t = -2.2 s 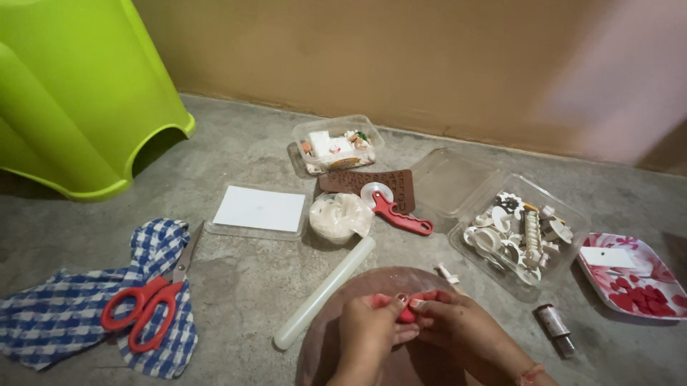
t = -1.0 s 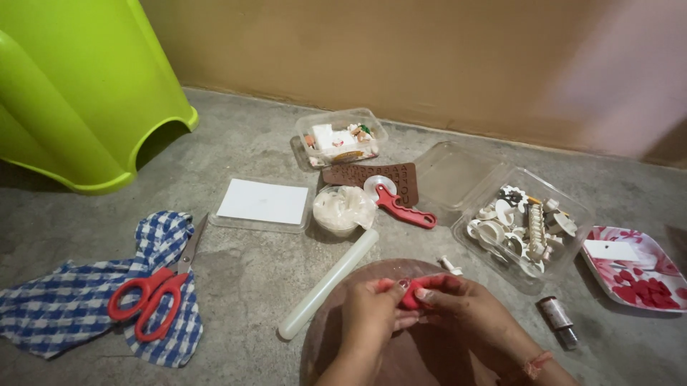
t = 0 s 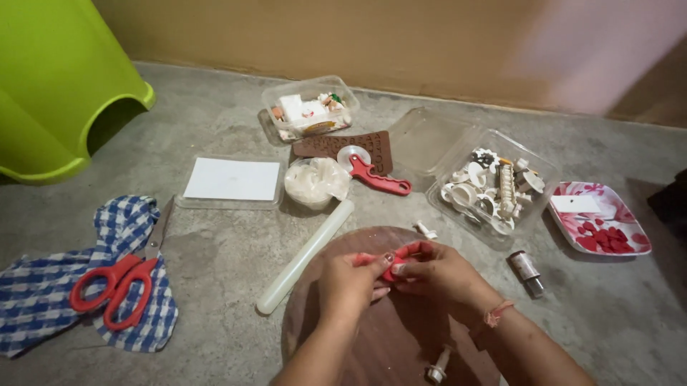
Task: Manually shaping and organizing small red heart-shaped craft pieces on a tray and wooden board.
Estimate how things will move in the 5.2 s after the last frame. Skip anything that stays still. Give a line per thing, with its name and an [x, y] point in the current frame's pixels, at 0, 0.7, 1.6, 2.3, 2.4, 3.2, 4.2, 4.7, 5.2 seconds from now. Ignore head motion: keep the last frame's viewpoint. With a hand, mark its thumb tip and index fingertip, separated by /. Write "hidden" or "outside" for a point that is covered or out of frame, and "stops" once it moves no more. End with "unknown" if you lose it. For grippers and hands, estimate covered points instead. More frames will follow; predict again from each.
left hand: [384, 258]/[383, 264] [381, 254]/[384, 262] [376, 253]/[378, 257] [376, 257]/[380, 258] [377, 257]/[380, 258] [383, 257]/[383, 260] [365, 243]/[385, 254] [373, 252]/[369, 242] [378, 253]/[374, 249]
right hand: [403, 265]/[399, 259] [396, 272]/[391, 265] [396, 263]/[389, 260] [405, 252]/[398, 251] [400, 258]/[393, 252] [402, 255]/[389, 250] [395, 263]/[395, 248] [391, 268]/[386, 255] [398, 258]/[389, 254]

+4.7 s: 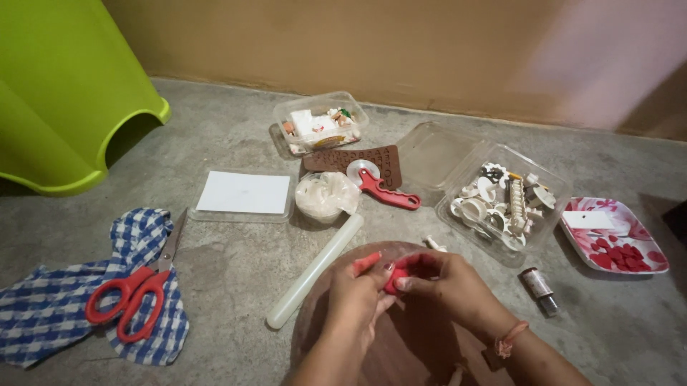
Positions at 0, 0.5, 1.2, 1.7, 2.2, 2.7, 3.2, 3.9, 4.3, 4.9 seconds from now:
red clay lump: [395, 281] [397, 275] [407, 264] [410, 257] [405, 257] [405, 266] [397, 268] [399, 265] [400, 274] [400, 272]
left hand: [383, 267]/[380, 256] [389, 267]/[385, 263] [403, 259]/[399, 258] [401, 247]/[412, 256] [388, 254]/[395, 256] [397, 258]/[396, 262] [384, 258]/[387, 259] [380, 255]/[381, 260] [392, 262]/[389, 265] [385, 265]/[383, 251]
right hand: [401, 283]/[396, 270] [409, 273]/[400, 268] [416, 264]/[412, 254] [412, 257]/[392, 248] [410, 257]/[400, 253] [410, 261]/[399, 255] [413, 259]/[400, 258] [409, 265]/[400, 260] [404, 271]/[392, 258] [411, 263]/[396, 260]

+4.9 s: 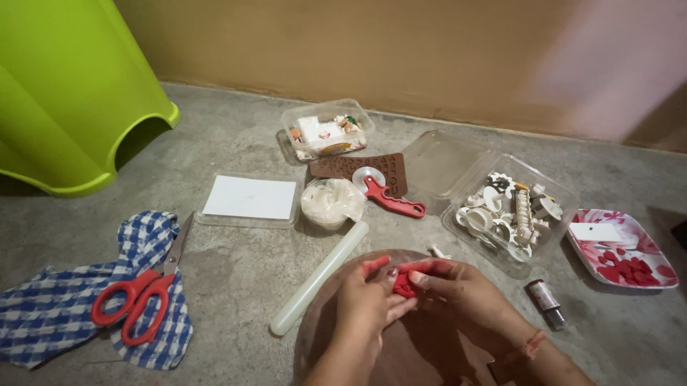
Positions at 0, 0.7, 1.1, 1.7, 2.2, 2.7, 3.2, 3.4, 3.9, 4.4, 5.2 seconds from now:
red clay lump: [405, 284] [408, 275] [404, 272] [411, 269] [399, 277] [408, 276] [404, 275] [406, 276] [404, 285] [408, 288] [397, 274]
left hand: [390, 277]/[387, 262] [393, 273]/[399, 275] [391, 264]/[401, 270] [393, 267]/[392, 273] [385, 271]/[378, 272] [387, 259]/[397, 272] [390, 269]/[400, 273] [394, 271]/[410, 279] [399, 276]/[408, 281] [404, 280]/[411, 283] [386, 258]/[404, 267]
right hand: [417, 276]/[402, 272] [415, 272]/[412, 263] [420, 259]/[408, 259] [423, 269]/[414, 262] [413, 278]/[401, 276] [407, 289]/[400, 268] [403, 291]/[404, 240] [402, 292]/[404, 236] [399, 304]/[394, 238] [397, 311]/[389, 242] [398, 294]/[401, 239]

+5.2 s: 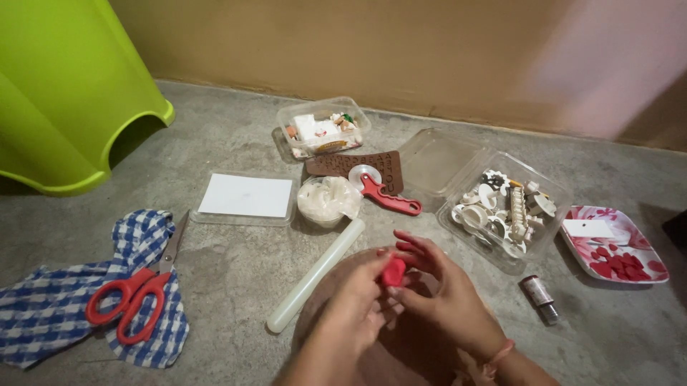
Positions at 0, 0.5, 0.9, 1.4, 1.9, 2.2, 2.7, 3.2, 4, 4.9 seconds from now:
red clay lump: [393, 272] [400, 286] [405, 284] [410, 269] [408, 266] [411, 266] [411, 266] [404, 272] [403, 285] [402, 282]
left hand: [383, 257]/[400, 265] [400, 272]/[405, 272] [406, 270]/[411, 276] [386, 265]/[410, 266] [389, 260]/[415, 263] [393, 259]/[421, 266] [398, 262]/[423, 264] [387, 259]/[406, 276] [401, 281]/[405, 285] [397, 270]/[401, 279]
right hand: [394, 292]/[397, 237] [387, 303]/[389, 231] [392, 302]/[391, 239] [402, 287]/[410, 222] [401, 284]/[397, 237] [405, 282]/[399, 257] [402, 284]/[394, 257] [398, 288]/[395, 260] [392, 306]/[385, 274] [395, 302]/[388, 277]

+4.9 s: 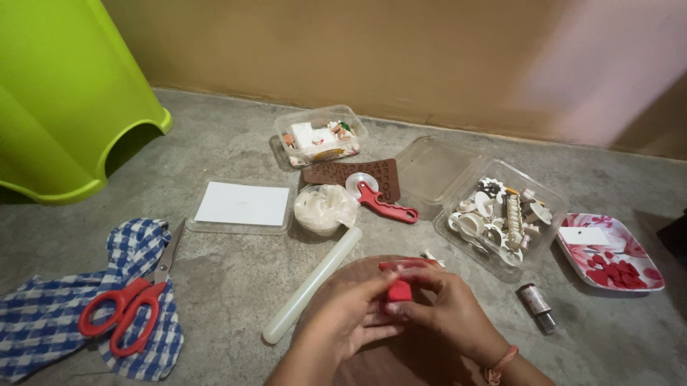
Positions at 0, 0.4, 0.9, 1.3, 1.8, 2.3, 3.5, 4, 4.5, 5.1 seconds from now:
red clay lump: [399, 291] [391, 289] [394, 288] [399, 288] [400, 280] [392, 285] [405, 296] [403, 282] [399, 283] [393, 273]
left hand: [394, 279]/[398, 287] [383, 275]/[389, 286] [385, 274]/[395, 283] [390, 281]/[394, 291] [380, 275]/[404, 281] [385, 274]/[396, 279] [401, 285]/[386, 266] [376, 279]/[385, 277] [382, 275]/[401, 275] [379, 273]/[394, 274]
right hand: [393, 311]/[385, 285] [390, 314]/[383, 266] [390, 307]/[388, 271] [392, 304]/[387, 274] [395, 297]/[391, 270] [400, 306]/[390, 268] [394, 312]/[384, 285] [396, 304]/[388, 275] [391, 304]/[382, 270] [384, 299]/[390, 249]

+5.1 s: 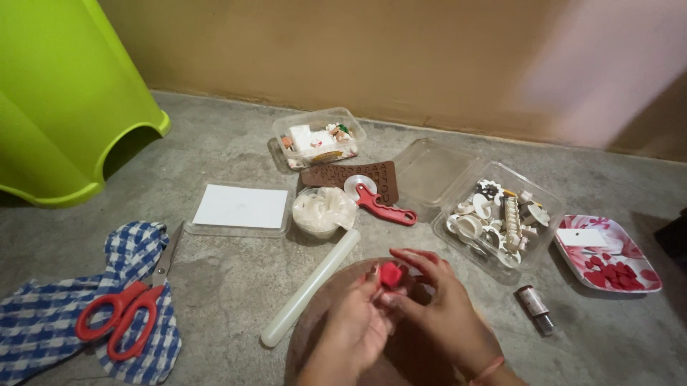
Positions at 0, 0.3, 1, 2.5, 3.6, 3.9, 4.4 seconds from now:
red clay lump: [391, 274] [399, 279] [402, 279] [399, 284] [398, 281] [396, 283] [402, 285]
left hand: [377, 274]/[392, 275] [383, 273]/[394, 279] [382, 276]/[403, 280] [370, 268]/[380, 258] [367, 269]/[375, 256] [374, 271]/[383, 274] [395, 283]/[402, 280]
right hand: [382, 301]/[388, 250] [396, 295]/[395, 263] [394, 298]/[390, 268] [413, 300]/[406, 263] [397, 301]/[405, 262] [398, 297]/[405, 270] [397, 303]/[390, 270]

